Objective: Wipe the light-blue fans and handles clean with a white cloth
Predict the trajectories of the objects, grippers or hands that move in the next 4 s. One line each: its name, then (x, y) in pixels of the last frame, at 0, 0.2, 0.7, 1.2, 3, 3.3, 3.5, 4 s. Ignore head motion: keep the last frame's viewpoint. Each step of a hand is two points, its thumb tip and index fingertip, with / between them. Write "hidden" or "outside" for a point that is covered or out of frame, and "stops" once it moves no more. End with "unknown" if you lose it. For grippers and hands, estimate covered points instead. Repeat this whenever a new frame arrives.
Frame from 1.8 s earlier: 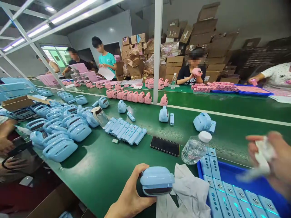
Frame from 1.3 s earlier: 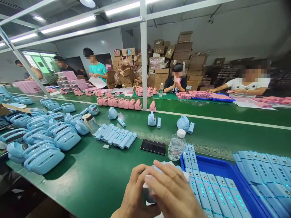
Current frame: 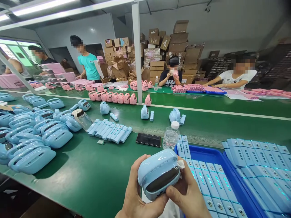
white wiping cloth: (181, 165) (184, 167) (187, 171) (188, 173) (165, 181) (162, 175) (174, 158) (162, 189)
light-blue Mickey fan body: (159, 174) (163, 175) (165, 176) (164, 178) (157, 165) (157, 166) (160, 177) (154, 163)
left hand: (164, 192)/(145, 159) (163, 200)/(151, 161) (160, 197)/(150, 161) (169, 208)/(156, 162) (166, 189)/(151, 161) (160, 186)/(149, 163) (155, 184)/(148, 160) (142, 161)/(150, 156)
right hand: (171, 187)/(172, 157) (175, 191)/(172, 157) (175, 190)/(174, 159) (178, 195)/(176, 160) (164, 185)/(162, 173) (158, 190)/(155, 177) (177, 160)/(171, 150) (168, 189)/(164, 179)

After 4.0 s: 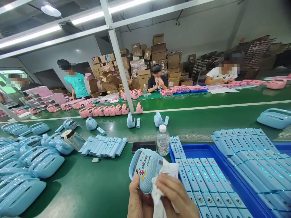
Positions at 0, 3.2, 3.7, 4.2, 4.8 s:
white wiping cloth: (157, 195) (185, 114) (187, 150) (175, 184) (165, 168)
light-blue Mickey fan body: (146, 170) (180, 115) (177, 118) stops
light-blue stick handle: (180, 148) (180, 148) (179, 148) (161, 174) (159, 182)
right hand: (163, 193)/(157, 184) (181, 115)/(184, 114) (178, 149)/(181, 150) (163, 192)/(159, 180) (169, 171)/(163, 163)

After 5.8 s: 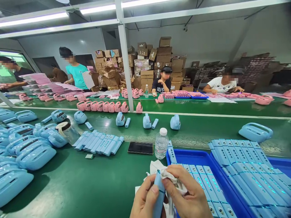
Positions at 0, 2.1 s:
light-blue stick handle: (159, 193) (156, 180)
left hand: (156, 181)/(162, 178) (155, 177)/(144, 169)
right hand: (166, 175)/(164, 176) (171, 175)/(169, 169)

